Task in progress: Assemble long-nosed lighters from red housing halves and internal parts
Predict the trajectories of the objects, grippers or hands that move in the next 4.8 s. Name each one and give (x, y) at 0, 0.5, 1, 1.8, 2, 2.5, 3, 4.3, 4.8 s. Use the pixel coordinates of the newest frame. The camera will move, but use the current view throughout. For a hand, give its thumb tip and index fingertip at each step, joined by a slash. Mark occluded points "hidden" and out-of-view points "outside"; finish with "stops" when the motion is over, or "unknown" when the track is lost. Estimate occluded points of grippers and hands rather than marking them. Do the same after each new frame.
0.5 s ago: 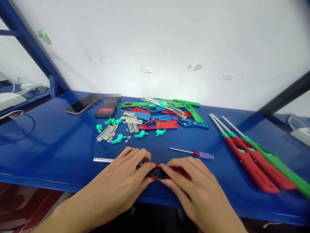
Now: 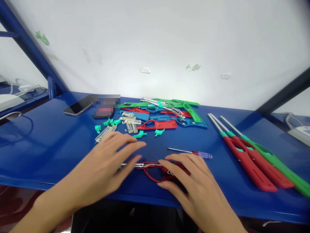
red lighter housing half with metal nozzle: (156, 167) (158, 167) (158, 164) (162, 166) stops
teal plastic trigger: (119, 139) (121, 138) (131, 142) (154, 160) (153, 155) (153, 163) (156, 171) (158, 172) (160, 172)
left hand: (136, 155)/(145, 147) (121, 141)/(121, 138) (126, 150)/(138, 140) (147, 166)/(160, 158) (142, 165)/(159, 165) (150, 165)/(158, 159) (143, 163)/(159, 167) (143, 165)/(160, 167) (147, 165)/(161, 167)
right hand: (164, 180)/(160, 165) (180, 164)/(181, 171) (170, 170)/(174, 172) (170, 171)/(171, 175) (169, 172)/(171, 175) (166, 174)/(169, 174) (168, 175)/(162, 176) (169, 173)/(171, 179) (171, 171)/(172, 180)

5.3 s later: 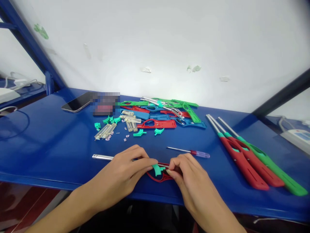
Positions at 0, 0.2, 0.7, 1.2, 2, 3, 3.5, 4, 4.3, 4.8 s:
red lighter housing half with metal nozzle: (163, 166) (163, 166) (164, 166) (165, 167) (164, 168) (165, 171) (164, 169) (164, 170) (162, 171) (164, 172)
teal plastic trigger: (158, 170) (158, 170) (158, 169) (158, 170) (159, 172) (157, 168) (160, 171) (161, 176) stops
left hand: (148, 165)/(161, 164) (149, 164)/(162, 164) (149, 164)/(162, 163) (149, 165)/(161, 164) (149, 167)/(160, 168) (148, 162)/(159, 161) (150, 167)/(163, 164) (152, 172)/(163, 172) (150, 174)/(162, 175) (153, 173)/(163, 172)
right hand: (172, 167)/(171, 177) (174, 168)/(172, 177) (175, 167)/(172, 175) (169, 172)/(170, 168) (171, 169)/(164, 167) (172, 169)/(168, 169) (168, 174)/(170, 177) (166, 175)/(172, 181) (166, 177)/(174, 185) (167, 179)/(172, 181)

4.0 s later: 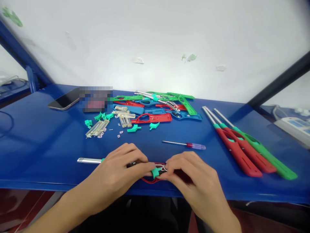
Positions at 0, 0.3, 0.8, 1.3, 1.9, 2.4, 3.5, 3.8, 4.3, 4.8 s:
red lighter housing half with metal nozzle: (159, 166) (157, 166) (159, 168) (158, 168) (158, 168) (159, 167) (164, 165) (165, 165) (166, 165) (162, 165)
left hand: (146, 168)/(158, 168) (144, 170)/(157, 170) (147, 169)/(158, 167) (146, 164)/(154, 163) (139, 162)/(155, 163) (148, 178)/(156, 170) (155, 178)/(156, 173) (155, 179)/(157, 171) (156, 182)/(161, 170) (137, 165)/(145, 161)
right hand: (161, 170)/(167, 176) (161, 173)/(169, 180) (162, 174)/(167, 176) (160, 177)/(161, 174) (158, 183)/(156, 175) (159, 184)/(156, 179) (172, 179)/(167, 175) (171, 180)/(168, 174) (172, 178)/(168, 176) (172, 179)/(167, 172)

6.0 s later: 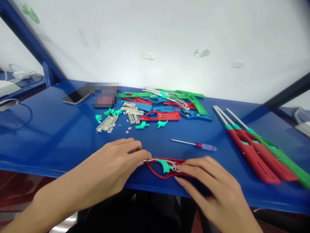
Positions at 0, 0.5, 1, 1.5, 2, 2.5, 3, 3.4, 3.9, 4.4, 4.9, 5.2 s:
red lighter housing half with metal nozzle: (170, 164) (169, 163) (167, 163) (168, 163) (168, 164) (168, 164) (170, 161) (171, 161) (172, 161) (162, 163) stops
clear fuel tank: (137, 113) (137, 113) (137, 113) (137, 113) (137, 113) (137, 113) (137, 113) (137, 113) (137, 113) (137, 113) (135, 110) (151, 133)
right hand: (181, 176)/(178, 170) (181, 177)/(177, 169) (180, 177)/(177, 169) (183, 176)/(179, 168) (184, 174)/(182, 160) (183, 170)/(183, 158) (184, 169)/(187, 155) (183, 172)/(185, 157) (200, 162)/(189, 152) (147, 119)/(147, 116) (139, 112)/(143, 110) (153, 135)/(158, 135)

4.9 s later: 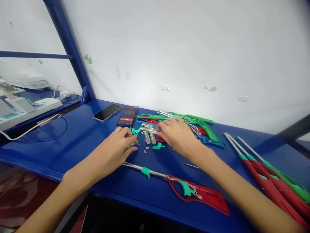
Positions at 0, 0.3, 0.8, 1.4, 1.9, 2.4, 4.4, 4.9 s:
clear fuel tank: (153, 131) (172, 155) (189, 174) (187, 175) (188, 177) (187, 177) hidden hidden
small pink valve lever: hidden hidden hidden (171, 165) (175, 172) (175, 169) (181, 179) (181, 182)
left hand: (137, 147)/(139, 147) (145, 152)/(148, 151) (148, 149)/(147, 152) (169, 164)/(175, 163) (166, 169)/(177, 171) (167, 169)/(175, 172) (168, 180)/(173, 193) (169, 177)/(181, 188)
right hand: (157, 133)/(161, 131) (175, 158)/(178, 158) (191, 177)/(192, 177) (189, 179)/(188, 172) (189, 181)/(185, 175) (188, 181)/(186, 175) unknown

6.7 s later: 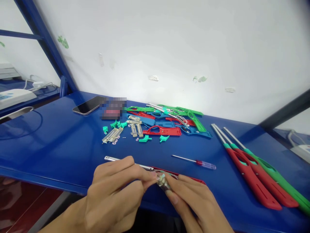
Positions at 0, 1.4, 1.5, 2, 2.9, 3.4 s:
red lighter housing half with metal nozzle: (170, 174) (170, 174) (170, 174) (170, 174) (180, 182) (182, 179)
clear fuel tank: (164, 183) (169, 176) (168, 176) (176, 178) (198, 184) (198, 182)
small pink valve lever: (157, 177) (161, 169) (160, 170) (165, 174) hidden hidden
left hand: (141, 174)/(129, 208) (151, 168)/(156, 169) (154, 168)/(159, 164) (153, 173)/(165, 174) (163, 172)/(173, 178) (170, 166)/(174, 172)
right hand: (169, 198)/(158, 176) (172, 187)/(163, 171) (173, 187)/(163, 171) (172, 182)/(169, 174) (192, 184)/(187, 179) (193, 181)/(189, 176)

